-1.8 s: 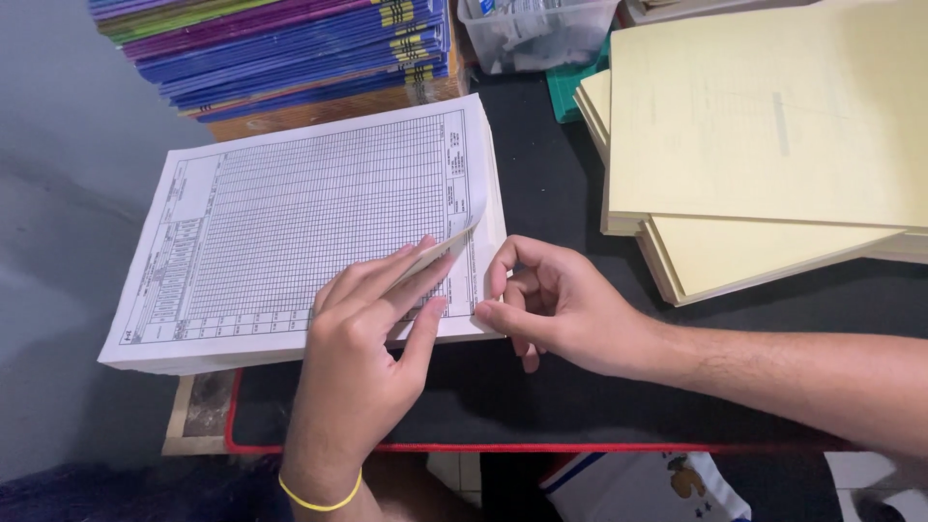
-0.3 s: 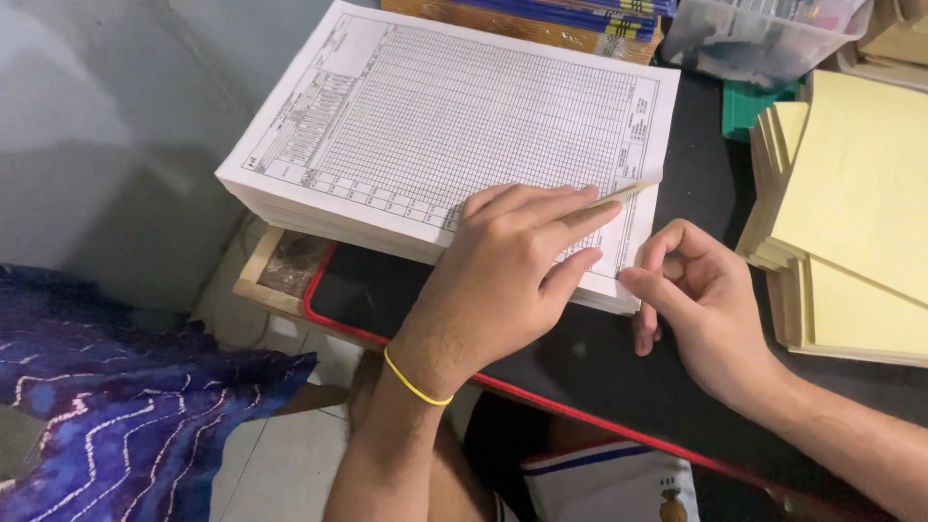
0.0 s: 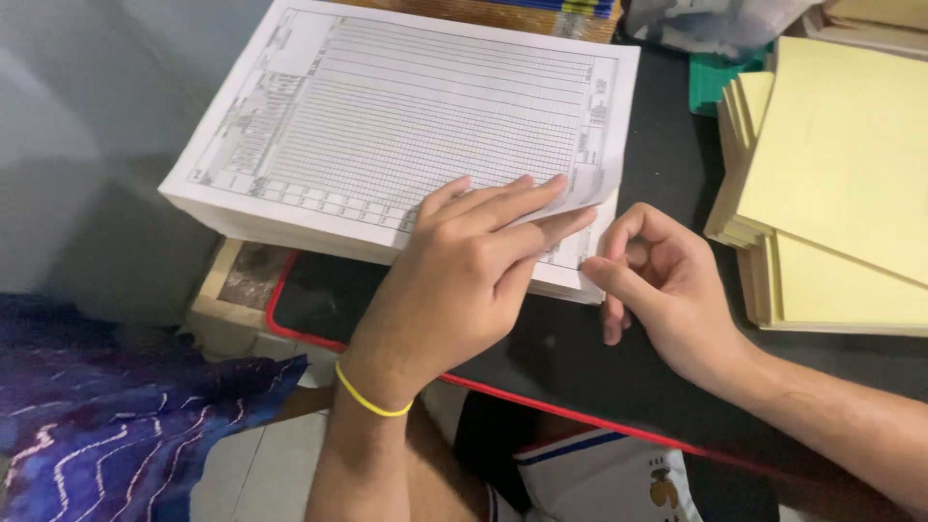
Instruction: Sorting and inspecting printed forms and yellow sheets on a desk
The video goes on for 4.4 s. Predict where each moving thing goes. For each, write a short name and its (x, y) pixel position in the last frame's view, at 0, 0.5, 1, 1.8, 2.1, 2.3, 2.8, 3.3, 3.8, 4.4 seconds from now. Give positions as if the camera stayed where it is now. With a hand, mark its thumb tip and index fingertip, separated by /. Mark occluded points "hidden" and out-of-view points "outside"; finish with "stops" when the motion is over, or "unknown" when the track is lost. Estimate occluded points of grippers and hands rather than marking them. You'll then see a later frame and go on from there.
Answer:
bundle of printed grid forms with pink and yellow copies: (413, 133) (436, 120) (436, 129) (430, 130) (433, 126) (434, 126) (435, 123) (428, 126) stops
left hand: (538, 248)/(579, 235) (565, 281)/(589, 274) (562, 276)/(590, 263) (563, 287)/(549, 241) (549, 244)/(558, 221) (548, 225)/(554, 206) (526, 209)/(505, 208) (530, 207)/(542, 192) (534, 216)/(541, 201) (516, 206)/(550, 200)
right hand: (586, 261)/(615, 267) (624, 230)/(583, 230) (632, 221)/(589, 238) (623, 223)/(585, 236) (627, 226)/(576, 227) (622, 227)/(572, 222) (588, 261)/(573, 222) (606, 241)/(590, 220) (621, 225)/(588, 217) (613, 238)/(591, 247)

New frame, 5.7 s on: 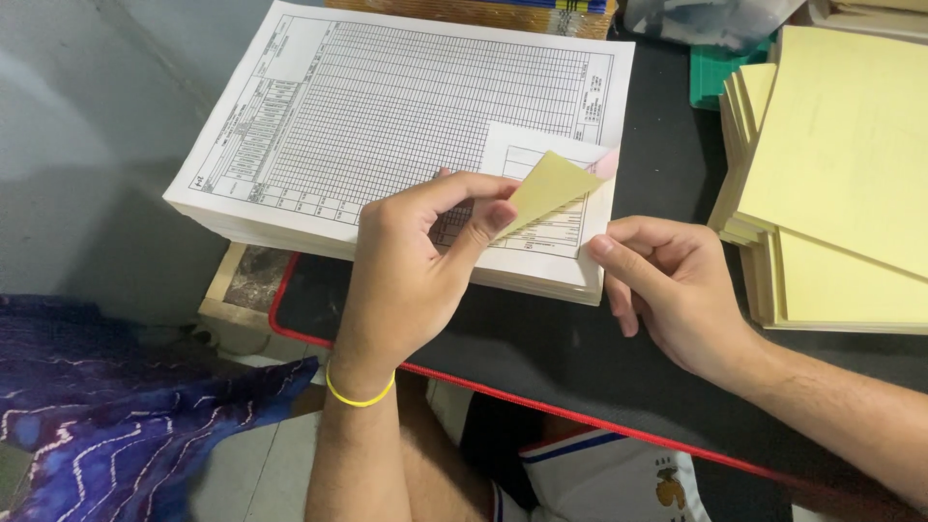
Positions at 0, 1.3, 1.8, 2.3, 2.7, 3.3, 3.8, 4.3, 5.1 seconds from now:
left hand: (516, 205)/(517, 196) (534, 232)/(524, 203) (544, 254)/(520, 178) (489, 214)/(555, 175) (554, 264)/(550, 191) (540, 270)/(532, 165) (536, 265)/(534, 165) (513, 263)/(536, 164) (496, 258)/(523, 158)
right hand: (601, 242)/(580, 252) (590, 244)/(582, 262) (612, 249)/(576, 225) (621, 248)/(595, 177) (635, 242)/(620, 198) (613, 241)/(626, 210) (616, 243)/(627, 210) (616, 243)/(628, 208) (607, 249)/(626, 208)

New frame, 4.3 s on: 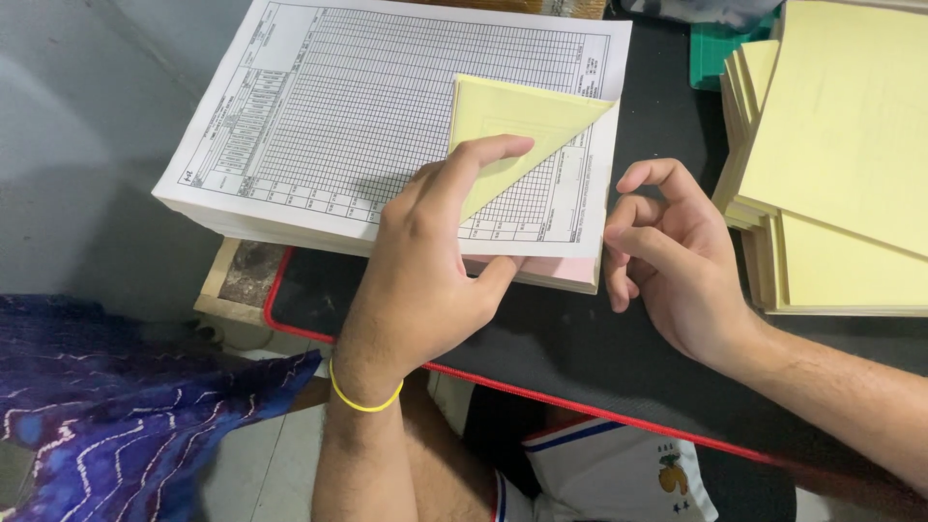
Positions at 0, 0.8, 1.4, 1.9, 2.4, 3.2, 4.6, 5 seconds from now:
left hand: (507, 253)/(527, 149) (489, 248)/(514, 144) (543, 267)/(515, 137) (519, 226)/(546, 163) (504, 233)/(529, 150) (486, 220)/(542, 155) (454, 183)/(462, 110) (532, 247)/(524, 165)
right hand: (613, 231)/(626, 194) (604, 236)/(623, 193) (580, 238)/(624, 198) (583, 230)/(624, 195) (602, 228)/(629, 195) (581, 238)/(623, 194) (586, 235)/(623, 195) (574, 233)/(618, 195)

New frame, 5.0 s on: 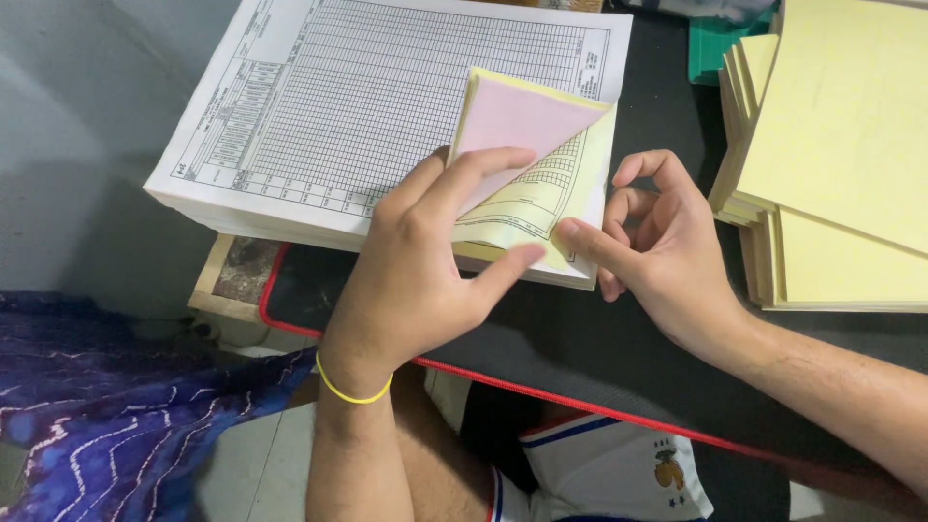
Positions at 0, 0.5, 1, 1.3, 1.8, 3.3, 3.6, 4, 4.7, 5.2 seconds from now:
left hand: (530, 242)/(523, 158) (442, 193)/(525, 128) (475, 237)/(514, 141) (511, 249)/(505, 126) (473, 221)/(498, 118) (558, 252)/(550, 167) (539, 243)/(544, 157) (505, 253)/(526, 130) (494, 194)/(484, 149) (544, 271)/(515, 122)
right hand: (572, 228)/(616, 189) (578, 232)/(617, 190) (589, 230)/(621, 192) (582, 233)/(623, 194) (583, 225)/(601, 182) (607, 196)/(611, 180) (628, 185)/(615, 180) (604, 210)/(616, 175) (584, 222)/(621, 180) (574, 220)/(618, 185)

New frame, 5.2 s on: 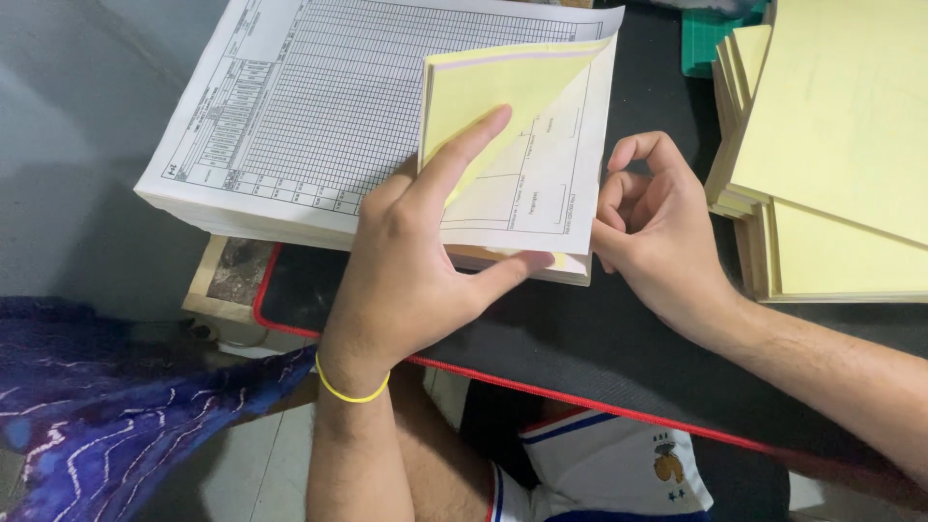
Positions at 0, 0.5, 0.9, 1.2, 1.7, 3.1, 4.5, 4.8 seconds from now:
left hand: (537, 267)/(504, 116) (477, 191)/(474, 103) (499, 228)/(479, 95) (493, 214)/(543, 163) (522, 227)/(531, 147) (482, 222)/(525, 138) (510, 228)/(544, 164) (541, 240)/(541, 150)
right hand: (567, 214)/(611, 179) (576, 216)/(612, 178) (564, 210)/(605, 177) (584, 211)/(611, 179) (618, 195)/(617, 175) (621, 197)/(617, 174) (619, 178)/(584, 167) (625, 179)/(614, 175)

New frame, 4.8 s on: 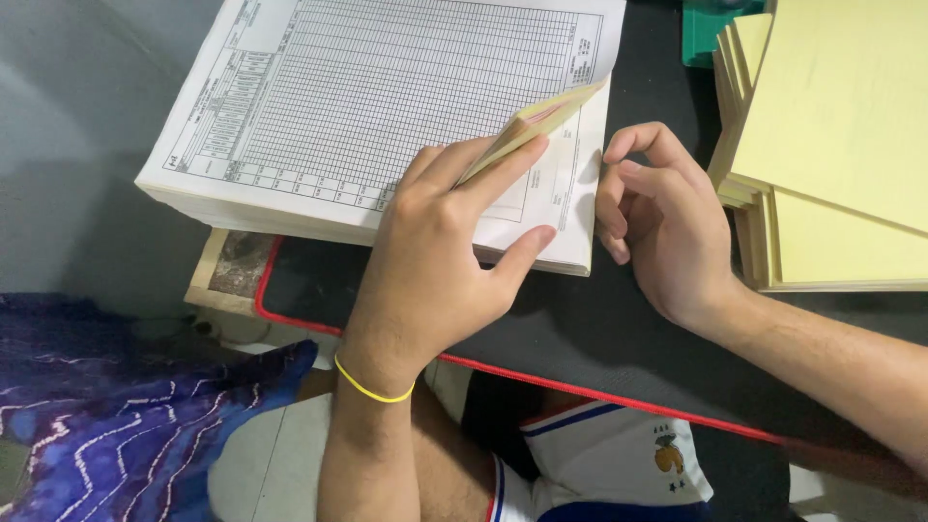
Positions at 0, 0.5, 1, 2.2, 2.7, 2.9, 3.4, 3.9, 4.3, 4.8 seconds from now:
bundle of printed grid forms with pink and yellow copies: (394, 99) (398, 99) (395, 97) (401, 96) (401, 97) (399, 96) (400, 98) (392, 97) (489, 296) (641, 431)
left hand: (542, 230)/(542, 138) (472, 195)/(506, 122) (468, 156)/(522, 92) (492, 202)/(503, 161) (506, 173)/(460, 209) (503, 170)/(448, 215) (510, 174)/(482, 178) (500, 185)/(543, 158) (682, 460)/(704, 439) (441, 453)/(425, 413)
right hand: (626, 168)/(615, 165) (626, 172)/(616, 167) (626, 174)/(617, 169) (611, 166)/(580, 154) (611, 167)/(572, 154) (614, 166)/(568, 151) (616, 156)/(568, 154) (659, 115)/(582, 159) (706, 301)/(663, 255) (870, 386)/(814, 354)

